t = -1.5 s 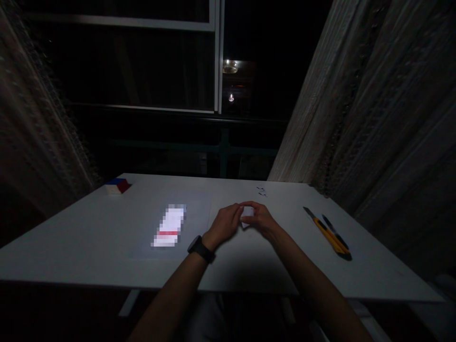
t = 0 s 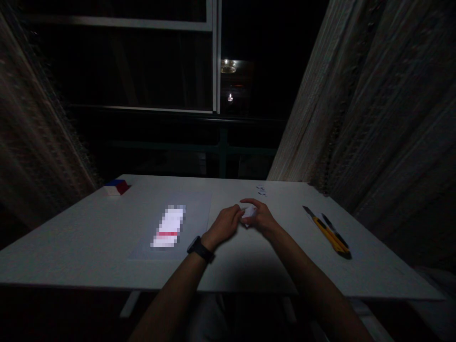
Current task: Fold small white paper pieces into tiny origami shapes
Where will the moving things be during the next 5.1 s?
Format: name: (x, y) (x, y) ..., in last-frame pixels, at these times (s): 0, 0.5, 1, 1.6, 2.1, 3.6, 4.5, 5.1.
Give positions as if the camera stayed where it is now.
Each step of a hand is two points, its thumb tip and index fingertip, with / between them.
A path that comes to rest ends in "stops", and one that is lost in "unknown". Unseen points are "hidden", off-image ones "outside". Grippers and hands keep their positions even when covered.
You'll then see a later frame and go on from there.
small folded white paper: (248, 212) (247, 213) (248, 214) (249, 213) (245, 209) (240, 213) (239, 216) (238, 216)
left hand: (243, 212)/(242, 220) (243, 214)/(242, 221) (243, 212)/(244, 218) (248, 215)/(242, 222) (240, 206)/(237, 215) (244, 216)/(238, 211) (239, 209)/(236, 207) (238, 208)/(236, 206)
right hand: (243, 222)/(241, 203) (242, 223)/(240, 206) (243, 223)/(240, 208) (244, 223)/(240, 206) (246, 221)/(243, 197) (244, 208)/(243, 205) (240, 217)/(244, 206) (241, 215)/(241, 209)

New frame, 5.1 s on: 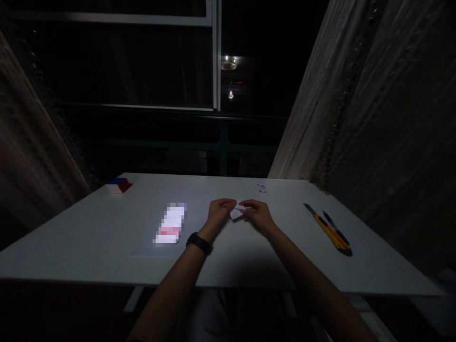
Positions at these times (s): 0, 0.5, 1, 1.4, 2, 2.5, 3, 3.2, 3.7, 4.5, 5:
left hand: (237, 204)/(236, 202) (239, 208)/(237, 207) (239, 206)/(237, 205) (239, 207)/(237, 206) (239, 207)/(236, 206) (238, 207)/(237, 205) (243, 211)/(239, 203) stops
right hand: (240, 211)/(240, 205) (241, 219)/(237, 215) (240, 210)/(241, 210) (240, 214)/(241, 211) (241, 216)/(242, 213) (239, 209)/(240, 208) (242, 206)/(243, 207) (242, 205)/(243, 208) (241, 206)/(243, 207) (242, 203)/(244, 203) (243, 203)/(242, 201)

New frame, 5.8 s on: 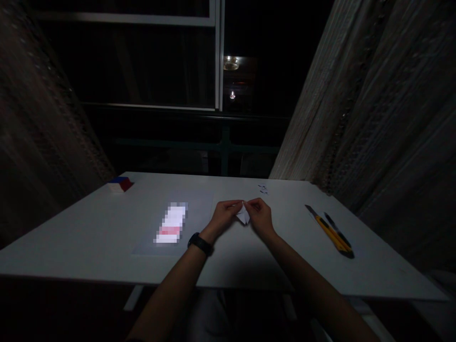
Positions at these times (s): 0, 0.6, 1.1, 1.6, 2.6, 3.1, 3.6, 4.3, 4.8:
left hand: (243, 205)/(244, 203) (240, 205)/(243, 208) (240, 207)/(242, 209) (240, 207)/(243, 210) (240, 205)/(242, 209) (241, 207)/(240, 216) stops
right hand: (245, 203)/(249, 205) (243, 206)/(248, 204) (242, 207)/(246, 204) (239, 213)/(243, 204) (241, 214)/(244, 206) (240, 216)/(241, 207) stops

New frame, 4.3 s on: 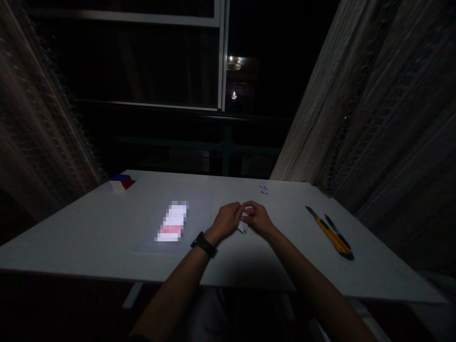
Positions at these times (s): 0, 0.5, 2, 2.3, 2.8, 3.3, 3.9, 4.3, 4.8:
small folded white paper: (243, 223) (243, 223) (242, 220) (242, 220) (241, 221) (242, 223) (241, 223) (242, 221) (238, 211)
left hand: (243, 209)/(242, 215) (244, 210)/(244, 215) (241, 208)/(240, 214) (242, 209)/(240, 215) (242, 210)/(240, 215) (243, 210)/(243, 214) (243, 213)/(243, 217) (242, 212)/(243, 215) (236, 200)/(235, 206)
right hand: (239, 219)/(242, 209) (241, 218)/(242, 209) (245, 213)/(245, 204) (245, 215)/(246, 207) (245, 217)/(246, 207) (242, 221)/(242, 206) (240, 220)/(242, 204) (239, 218)/(240, 205) (240, 215)/(243, 199)

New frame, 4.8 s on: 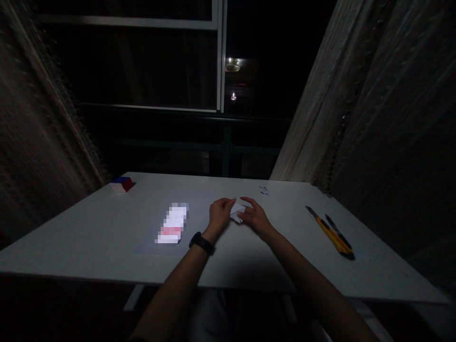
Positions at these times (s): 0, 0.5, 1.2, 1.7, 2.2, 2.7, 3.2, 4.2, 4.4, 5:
small folded white paper: (237, 211) (237, 211) (239, 216) (242, 215) (243, 215) (243, 214) (243, 212) stops
left hand: (235, 199)/(234, 206) (236, 202)/(235, 206) (239, 205)/(236, 211) (240, 207)/(236, 211) (242, 207)/(238, 212) (243, 208)/(239, 211) (242, 204)/(242, 212) (241, 206)/(241, 208) stops
right hand: (239, 214)/(242, 198) (241, 215)/(241, 208) (239, 218)/(237, 210) (240, 219)/(236, 213) (239, 223)/(237, 217) (240, 222)/(237, 217) (241, 214)/(241, 214) (241, 211)/(246, 207) stops

